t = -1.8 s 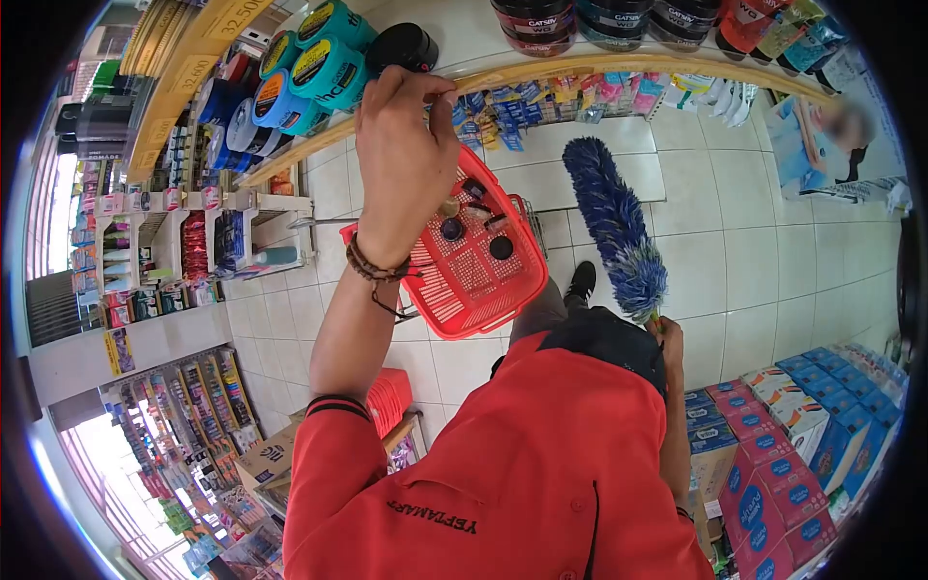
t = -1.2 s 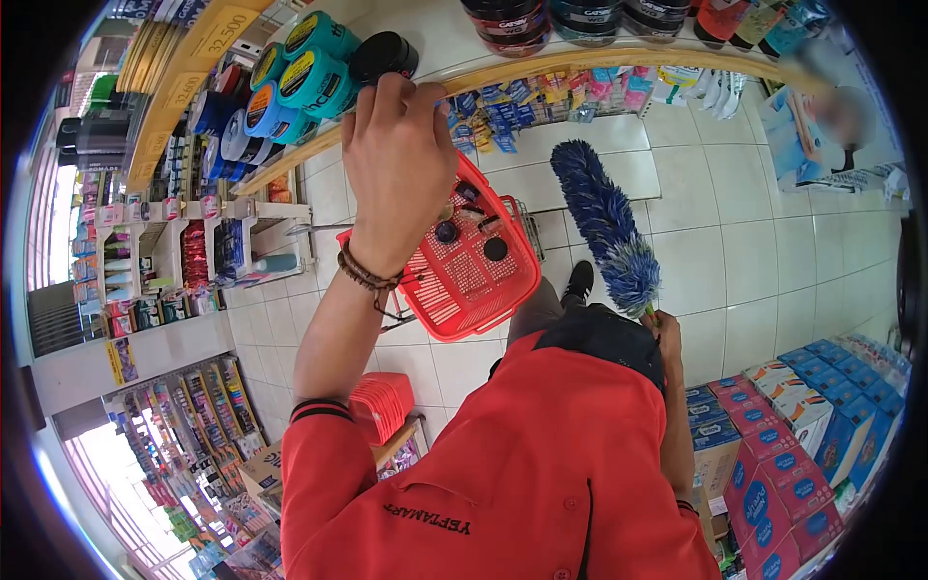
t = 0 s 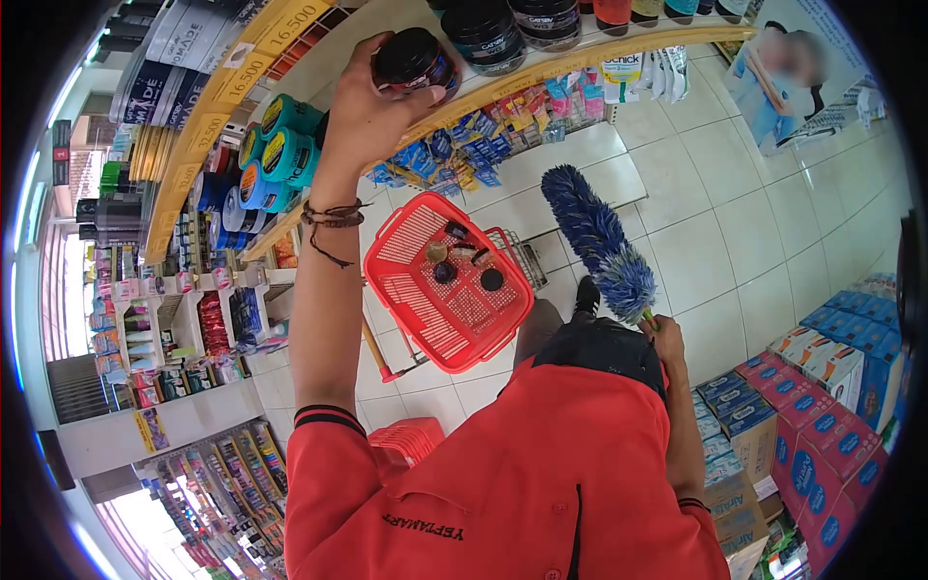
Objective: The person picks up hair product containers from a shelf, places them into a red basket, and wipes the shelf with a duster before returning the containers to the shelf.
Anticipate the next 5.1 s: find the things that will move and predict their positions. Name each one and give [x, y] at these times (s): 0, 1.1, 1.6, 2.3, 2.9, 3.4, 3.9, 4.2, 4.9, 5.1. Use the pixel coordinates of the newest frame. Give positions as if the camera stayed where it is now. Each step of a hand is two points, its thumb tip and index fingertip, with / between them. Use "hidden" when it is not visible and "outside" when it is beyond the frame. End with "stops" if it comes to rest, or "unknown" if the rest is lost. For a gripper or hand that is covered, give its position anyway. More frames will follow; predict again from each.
blue feather duster: [600, 246] [602, 248] [592, 245] [592, 245] [590, 244] [591, 245] [589, 248] [582, 251] stops
red hair gel jar with black lid: [415, 65] [390, 147] [373, 216] [355, 274] [365, 247] [440, 211] [443, 216] [444, 221] [431, 228] [417, 200]
left hand: [440, 91]/[392, 37] [419, 193]/[367, 100] [316, 256]/[387, 163] [300, 266]/[303, 277] [315, 247]/[317, 256] [453, 227]/[456, 189] [432, 223]/[445, 192] [438, 227]/[445, 200] [427, 240]/[435, 206] [406, 217]/[419, 178]

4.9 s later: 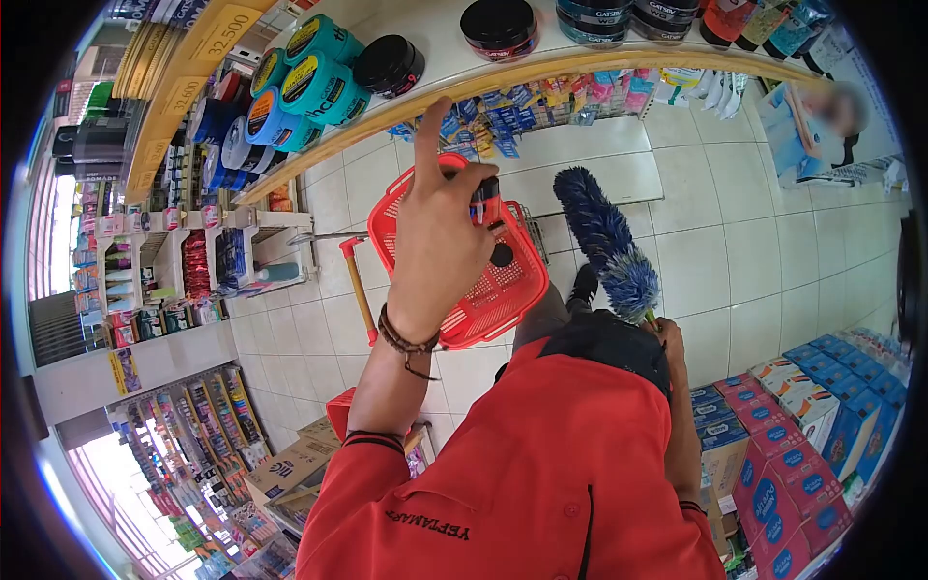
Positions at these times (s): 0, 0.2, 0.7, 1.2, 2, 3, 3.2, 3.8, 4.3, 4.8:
blue feather duster: [606, 246] [604, 248] [610, 250] [609, 249] [607, 251] [606, 250] [608, 250] [612, 244] [677, 285] [665, 268]
red hair gel jar with black lid: [480, 199] [478, 159] [444, 132] [441, 142] [445, 140] [453, 155] [471, 169] [568, 177] stops
left hand: [474, 212]/[492, 174] [456, 182]/[481, 138] [422, 154]/[448, 96] [433, 158]/[446, 95] [428, 162]/[444, 93] [430, 182]/[456, 113] [452, 193]/[464, 134] [465, 124]/[476, 95] [493, 142]/[483, 87] [593, 197]/[594, 129]
right hand: [642, 322]/[651, 331] [641, 321]/[651, 330] [644, 322]/[653, 332] [644, 322]/[654, 331] [642, 320]/[652, 331] [642, 323]/[652, 327] [642, 323]/[653, 328] [641, 325]/[648, 336] [671, 341]/[672, 361] [647, 323]/[643, 338]

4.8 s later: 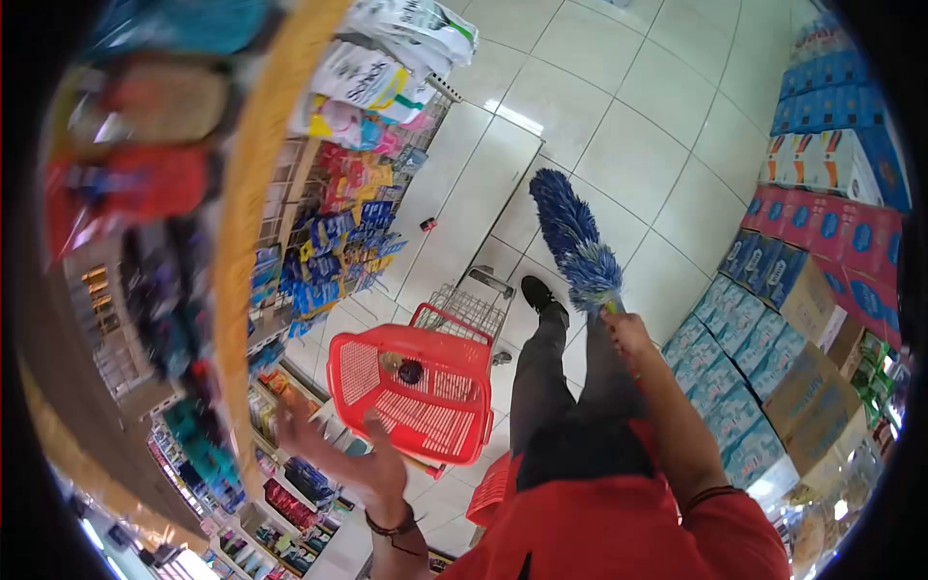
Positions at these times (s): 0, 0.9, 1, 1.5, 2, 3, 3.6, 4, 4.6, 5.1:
blue feather duster: [576, 244] [593, 239] [600, 227] [570, 235] [568, 173] [496, 236] [406, 419] [417, 412] [403, 425] [396, 420]
red hair gel jar with black lid: [428, 225] [451, 237] [453, 238] [462, 243] [529, 279] [398, 473] [368, 494] [365, 511] [370, 505] [353, 502]
left hand: [367, 399]/[295, 384] [417, 236]/[393, 233] [418, 237]/[400, 239] [469, 227]/[468, 229] [508, 266]/[526, 254] [412, 500]/[362, 481] [371, 525]/[352, 506] [366, 541]/[346, 519] [365, 532]/[356, 514] [353, 522]/[336, 514]
right hand: [603, 311]/[611, 328] [615, 311]/[620, 303] [614, 300]/[619, 296] [578, 285]/[581, 291] [585, 252]/[596, 262] [604, 271]/[629, 277] [547, 444]/[560, 420] [538, 437]/[563, 412] [492, 418]/[512, 406] [491, 419]/[512, 411]

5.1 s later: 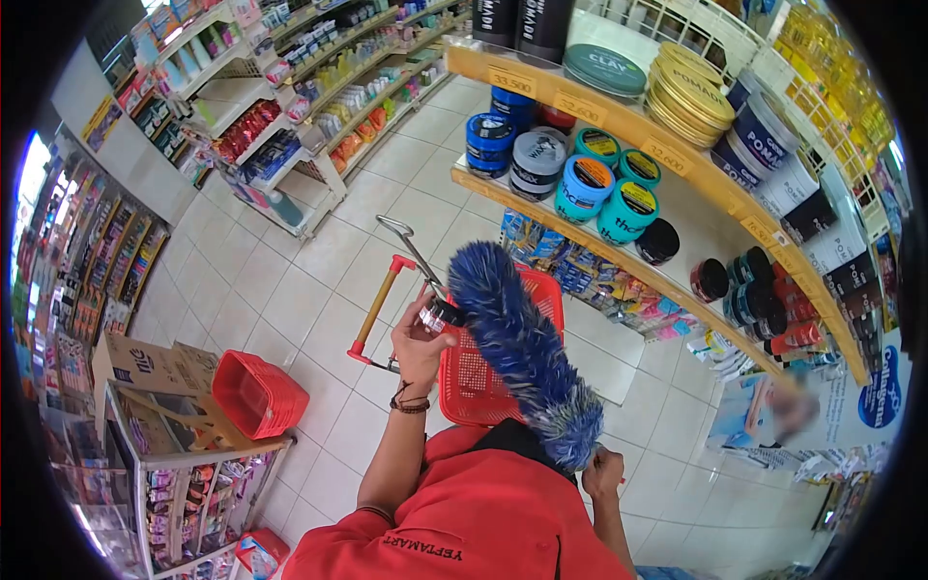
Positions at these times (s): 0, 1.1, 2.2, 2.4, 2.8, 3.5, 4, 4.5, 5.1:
blue feather duster: [522, 357] [567, 400] [601, 393] [607, 393] [606, 389] [604, 391] [603, 388] [607, 392] [576, 398]
red hair gel jar with black lid: [442, 315] [660, 307] [697, 248] [697, 248] [698, 247] [699, 247] [698, 240] [697, 233] [694, 231]
left hand: [462, 334]/[435, 293] [678, 346]/[684, 281] [692, 276]/[722, 240] [670, 265]/[703, 238] [670, 262]/[702, 231] [694, 285]/[727, 246] [710, 243]/[714, 232] [713, 249]/[718, 240] [713, 256]/[719, 230]
right hand: [584, 448]/[590, 459] [592, 486]/[590, 493] [632, 478]/[629, 482] [636, 473]/[633, 479] [639, 469]/[636, 476] [636, 472]/[632, 476] [635, 471]/[631, 475] [631, 478]/[625, 482] [620, 477]/[621, 484]

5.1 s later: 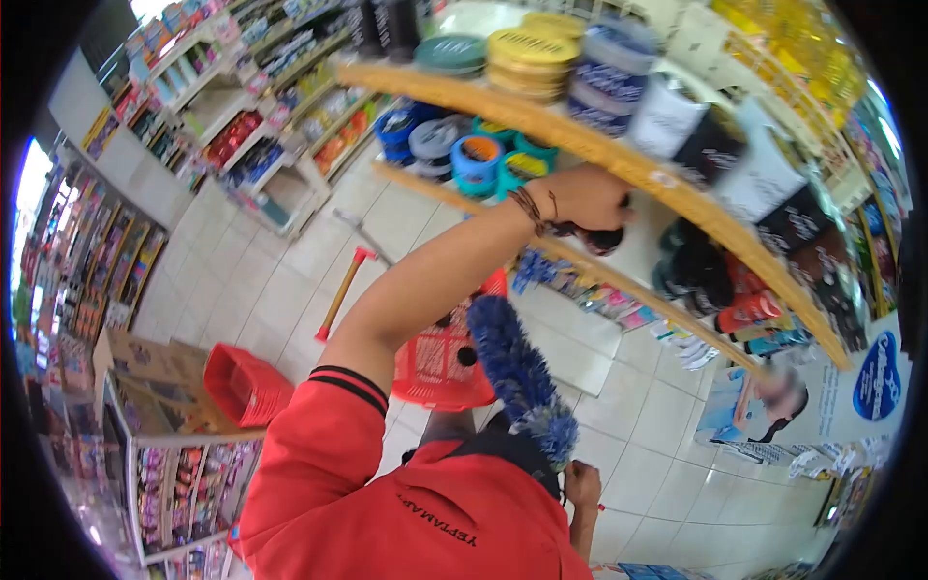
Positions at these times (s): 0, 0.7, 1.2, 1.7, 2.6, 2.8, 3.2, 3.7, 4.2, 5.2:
blue feather duster: [521, 380] [526, 333] [536, 369] [525, 352] [471, 330] [478, 343] [456, 345] [495, 346] [446, 351] [461, 340]
dark hair gel jar with black lid: [440, 318] [440, 318] [435, 311] [440, 317] [423, 306] [418, 303] [422, 305] [428, 309] [423, 314] [415, 324]
left hand: [623, 220]/[633, 194] [468, 347]/[452, 342] [452, 306]/[434, 292] [445, 322]/[433, 301] [413, 303]/[422, 301] [395, 303]/[411, 296] [404, 300]/[418, 296] [411, 307]/[429, 303] [398, 302]/[421, 300] [403, 304]/[422, 301]
right hand: [566, 464]/[570, 471] [555, 433]/[558, 448] [544, 464]/[546, 480] [538, 452]/[540, 464] [518, 429]/[523, 438] [518, 430]/[524, 443] [506, 437]/[511, 445] [522, 443]/[522, 455] [511, 443]/[509, 442] [518, 423]/[523, 432]

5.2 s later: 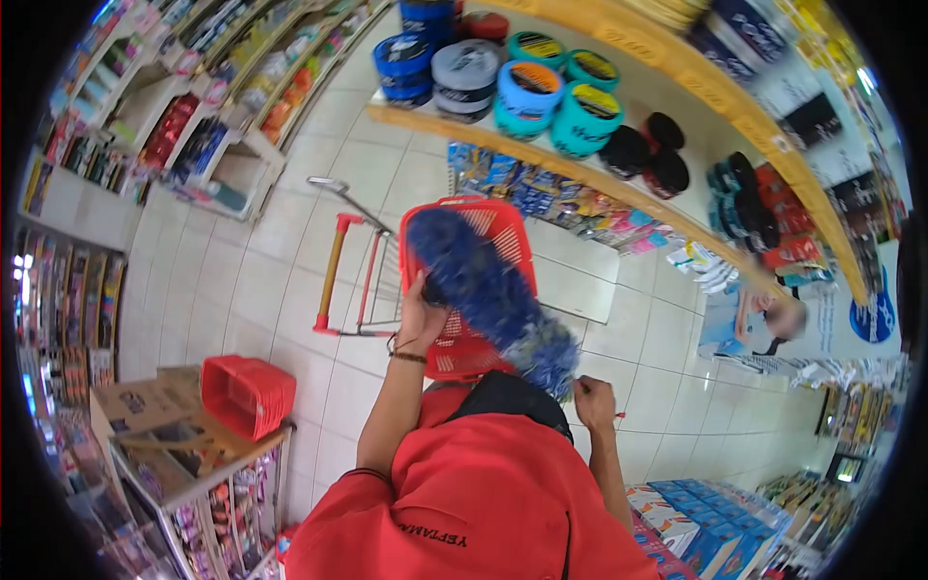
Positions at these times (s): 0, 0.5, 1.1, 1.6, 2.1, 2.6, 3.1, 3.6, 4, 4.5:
blue feather duster: [490, 300] [531, 286] [499, 305] [519, 301] [498, 298] [480, 305] [518, 294] [511, 294] [497, 289] [488, 299]
dark hair gel jar with black lid: [434, 291] [438, 284] [438, 288] [434, 279] [436, 279] [441, 278] [446, 277] [439, 270] [431, 270] [423, 279]
left hand: [421, 274]/[442, 265] [437, 284]/[443, 271] [443, 300]/[449, 266] [415, 289]/[437, 262] [414, 270]/[439, 263] [433, 269]/[452, 270] [435, 279]/[447, 265] [430, 282]/[439, 263] [439, 284]/[432, 256] [444, 299]/[426, 252]
right hand: [572, 380]/[576, 386] [596, 381]/[597, 394] [573, 399]/[578, 406] [581, 395]/[585, 403] [569, 396]/[574, 406] [564, 396]/[572, 405] [576, 387]/[582, 399] [572, 393]/[577, 407] [568, 391]/[572, 399] [569, 391]/[575, 399]

